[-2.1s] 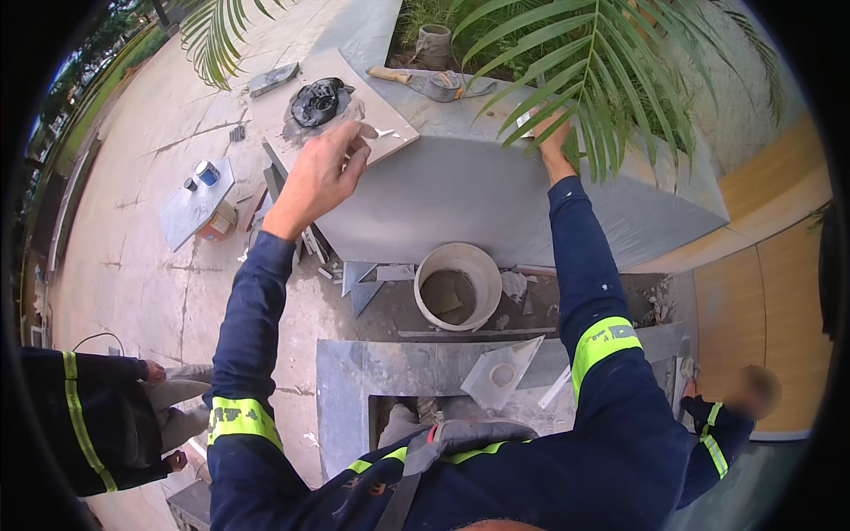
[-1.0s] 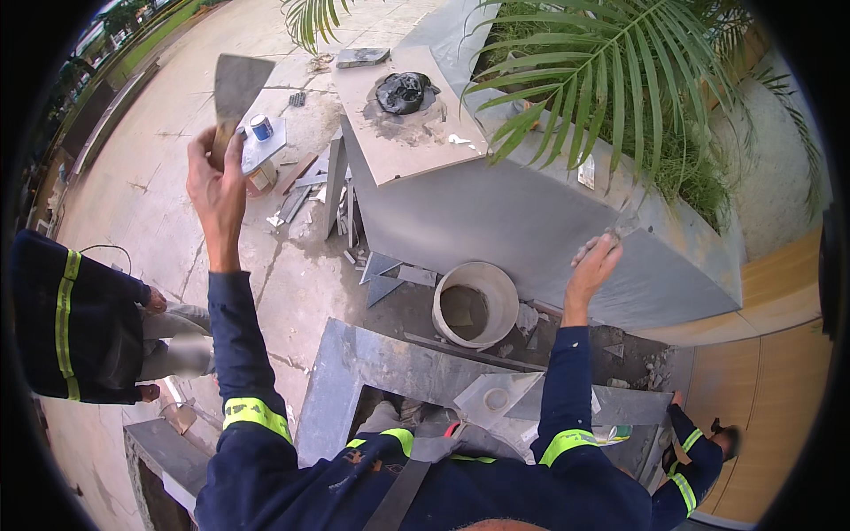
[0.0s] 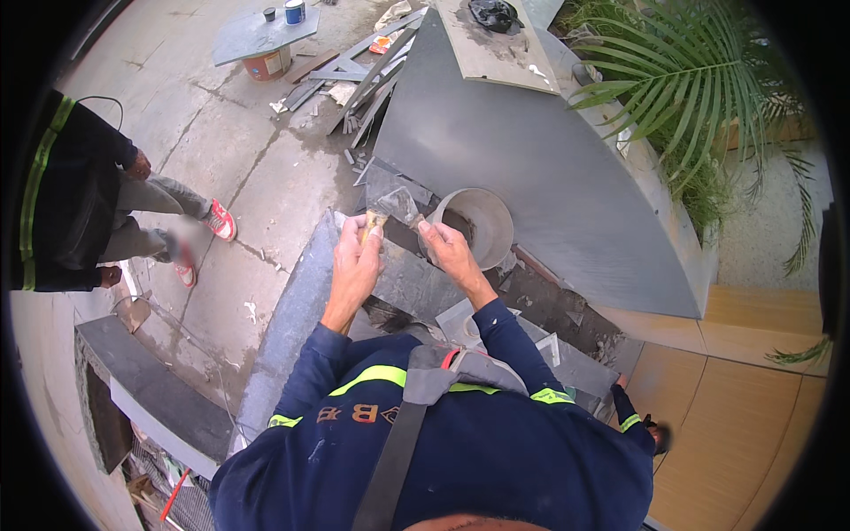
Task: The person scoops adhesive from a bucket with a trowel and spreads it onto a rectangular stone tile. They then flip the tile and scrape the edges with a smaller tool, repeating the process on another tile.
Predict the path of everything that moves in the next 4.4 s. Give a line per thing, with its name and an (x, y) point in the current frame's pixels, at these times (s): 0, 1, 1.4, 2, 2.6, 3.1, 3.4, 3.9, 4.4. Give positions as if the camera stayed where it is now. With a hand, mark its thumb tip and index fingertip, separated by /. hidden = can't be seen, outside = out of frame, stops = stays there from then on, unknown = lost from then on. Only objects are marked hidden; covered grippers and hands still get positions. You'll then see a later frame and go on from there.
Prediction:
wide putty knife with light wooden handle: (379, 215) (309, 266) (306, 259) (374, 120) (445, 100) (413, 124) (379, 164) (343, 202) (339, 199)
smaller putty knife with gray stained handle: (413, 216) (500, 8) (497, 10) (527, 15) (517, 103) (547, 91) (557, 79) (564, 86) (568, 83)
left hand: (377, 227)/(376, 225) (318, 261)/(314, 259) (312, 255)/(307, 256) (356, 131)/(362, 133) (427, 101)/(432, 111) (389, 137)/(396, 133) (361, 177)/(369, 174) (330, 218)/(336, 214) (325, 214)/(332, 211)
right hand: (424, 227)/(431, 243) (516, 13)/(518, 8) (508, 17)/(509, 11) (536, 20)/(540, 22) (524, 125)/(529, 105) (551, 111)/(556, 95) (569, 95)/(574, 84) (586, 100)/(583, 87) (583, 92)/(581, 79)

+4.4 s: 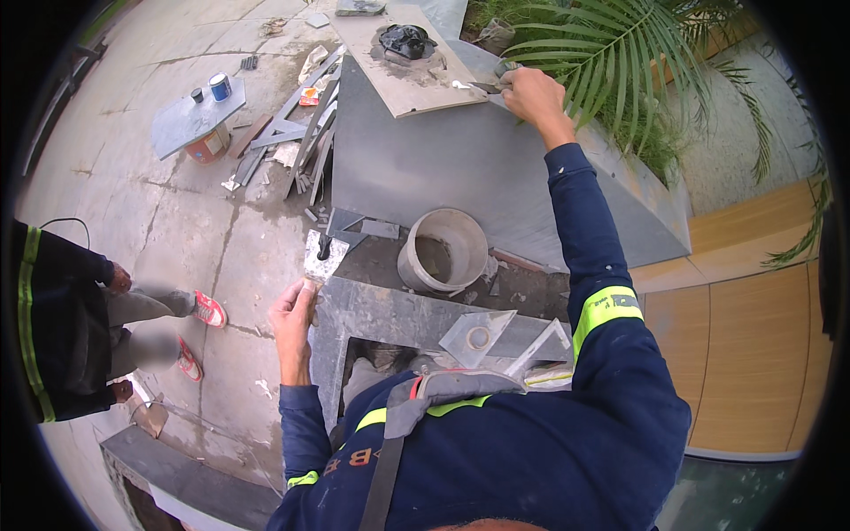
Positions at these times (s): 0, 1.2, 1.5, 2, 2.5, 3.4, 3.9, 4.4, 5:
wide putty knife with light wooden handle: (317, 267) (361, 312) (344, 403) (408, 510) outside outside outside outside outside
smaller putty knife with gray stained handle: (494, 88) (426, 236) (406, 371) (417, 499) outside outside outside outside outside
left hand: (309, 284)/(314, 278) (352, 340)/(353, 320) (376, 421)/(343, 408) (431, 509)/(411, 510) outside outside outside outside outside
right hand: (511, 92)/(505, 80) (449, 245)/(443, 229) (432, 380)/(413, 364) (447, 494)/(416, 487) outside outside outside outside outside

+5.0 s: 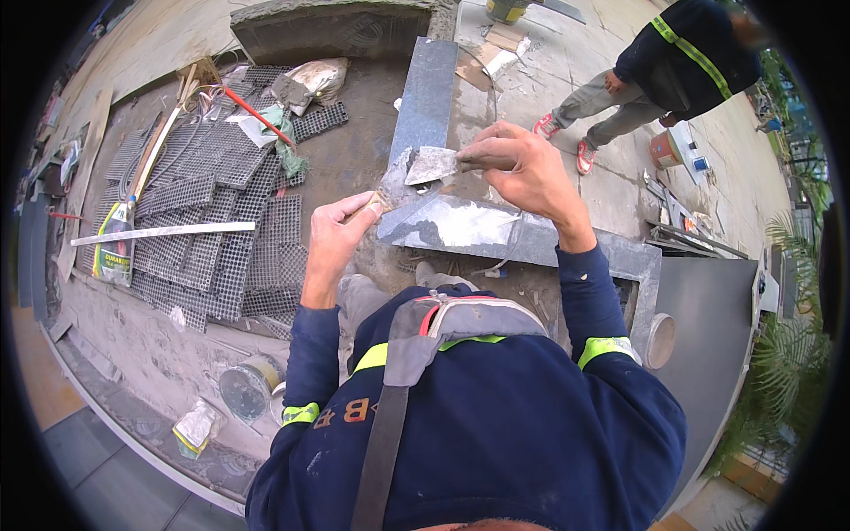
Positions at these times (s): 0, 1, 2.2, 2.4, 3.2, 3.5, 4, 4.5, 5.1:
wide putty knife with light wooden handle: (389, 192) (388, 197) (390, 265) (393, 269) (384, 261) (376, 265) (385, 267) (399, 216) (372, 157)
smaller putty knife with gray stained handle: (452, 163) (414, 220) (467, 305) (461, 297) (439, 283) (439, 287) (459, 280) (435, 263) (418, 147)
left hand: (375, 209)/(377, 194) (374, 228)/(384, 205) (368, 280)/(373, 256) (372, 281)/(376, 255) (360, 273)/(368, 255) (360, 276)/(368, 258) (360, 276)/(378, 263) (382, 245)/(388, 210) (353, 174)/(360, 157)
right hand: (493, 169)/(468, 156) (408, 253)/(419, 236) (497, 336)/(482, 321) (492, 326)/(479, 311) (466, 315)/(454, 295) (473, 316)/(460, 297) (481, 307)/(478, 282) (435, 297)/(441, 275) (417, 173)/(428, 161)

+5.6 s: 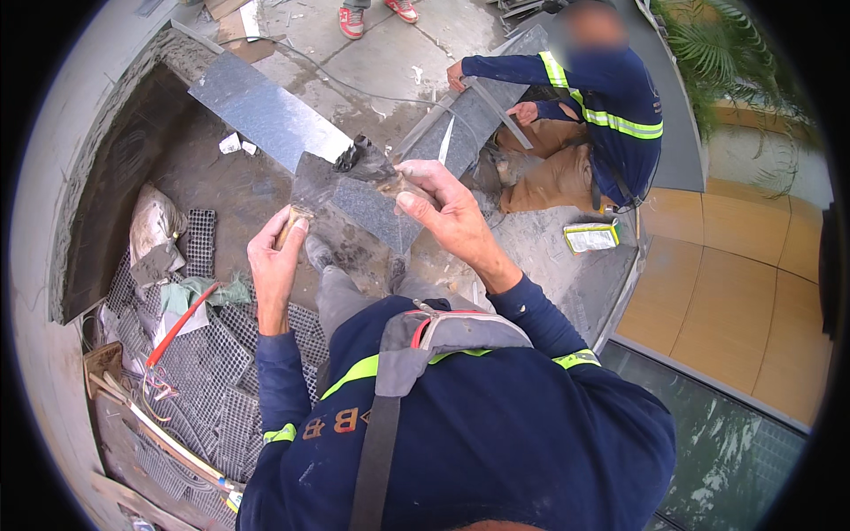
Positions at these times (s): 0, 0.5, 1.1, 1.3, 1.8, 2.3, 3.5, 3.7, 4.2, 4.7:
wide putty knife with light wooden handle: (304, 200) (353, 210) (454, 278) (464, 288) (424, 291) (374, 268) (414, 300) (450, 287) (507, 284) (505, 294)
smaller putty knife with gray stained handle: (385, 175) (440, 178) (549, 250) (547, 271) (519, 288) (467, 220) (509, 288) (576, 250) (579, 270) (582, 279)
left hand: (302, 224)/(296, 208) (345, 237)/(344, 211) (456, 299)/(437, 278) (465, 310)/(443, 290) (422, 316)/(407, 295) (356, 296)/(363, 272) (393, 326)/(404, 296) (432, 313)/(435, 284) (500, 309)/(489, 290) (502, 315)/(492, 297)
right hand: (403, 201)/(398, 171) (471, 191)/(466, 173) (572, 253)/(567, 252) (575, 267)/(568, 272) (550, 286)/(538, 287) (493, 250)/(493, 226) (537, 296)/(538, 292) (591, 267)/(593, 260) (598, 276)/(594, 271) (600, 282)/(597, 280)

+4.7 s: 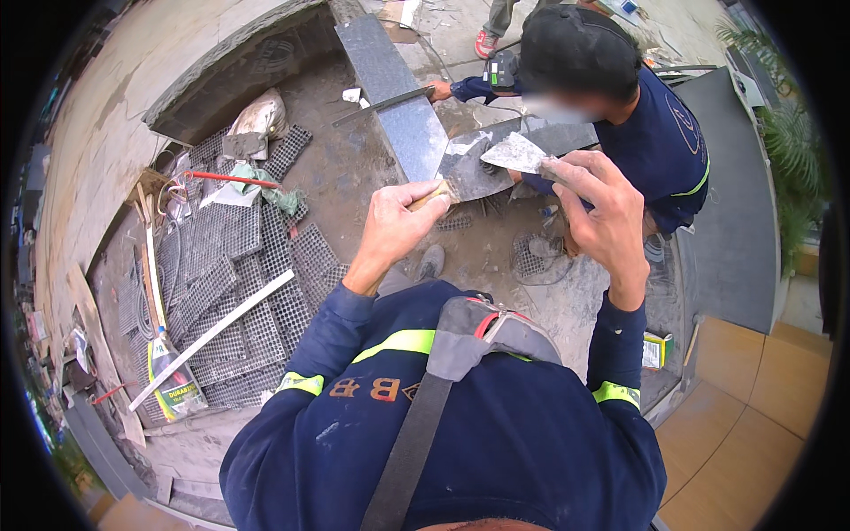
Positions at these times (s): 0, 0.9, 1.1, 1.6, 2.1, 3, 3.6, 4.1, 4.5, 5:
wide putty knife with light wooden handle: (456, 183) (468, 178) (469, 177) (461, 110) (505, 161) (475, 150) (467, 153) (473, 151) (486, 107) (484, 152)
smaller putty knife with gray stained handle: (533, 159) (539, 158) (539, 151) (587, 138) (583, 143) (568, 145) (554, 131) (547, 132) (539, 137) (577, 155)
left hand: (440, 199)/(443, 185) (449, 192)/(456, 180) (449, 194)/(455, 183) (452, 139)/(451, 116) (486, 185)/(486, 165) (457, 173)/(455, 157) (449, 171)/(449, 158) (451, 166)/(463, 156) (479, 143)/(471, 113) (471, 167)/(475, 150)
right hand: (567, 189)/(554, 168) (574, 182)/(562, 161) (576, 178)/(564, 157) (588, 173)/(584, 151) (588, 179)/(583, 153) (602, 176)/(588, 157) (590, 167)/(576, 149) (579, 165)/(575, 140) (556, 170)/(548, 151) (589, 181)/(594, 153)

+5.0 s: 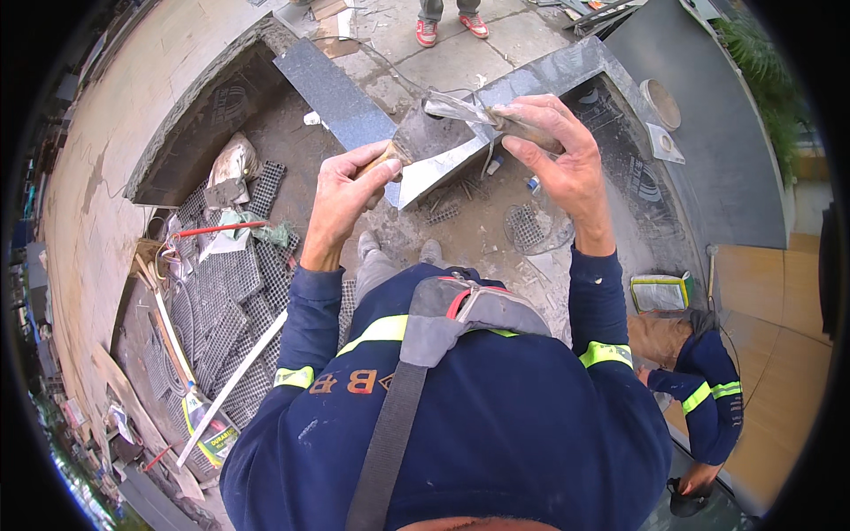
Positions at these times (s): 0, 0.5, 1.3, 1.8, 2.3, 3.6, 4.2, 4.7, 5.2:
wide putty knife with light wooden handle: (406, 146) (385, 152) (385, 146) (393, 148) (379, 149) (396, 127) (384, 144) (389, 154) (374, 144)
smaller putty knife with gray stained handle: (487, 118) (488, 85) (454, 116) (459, 118) (476, 106) (504, 79) (454, 84) (446, 117) (433, 103)
left hand: (395, 165)/(399, 146) (370, 176)/(372, 155) (376, 169)/(372, 155) (380, 168)/(380, 153) (371, 172)/(381, 148) (374, 155)/(387, 138) (371, 160)/(373, 144) (374, 178)/(372, 162) (360, 161)/(367, 149)
right hand: (511, 142)/(503, 110) (524, 114)/(503, 94) (502, 120)/(477, 114) (506, 127)/(481, 113) (504, 128)/(492, 101) (532, 107)/(521, 78) (505, 100)/(475, 92) (495, 117)/(468, 110) (479, 103)/(453, 96)

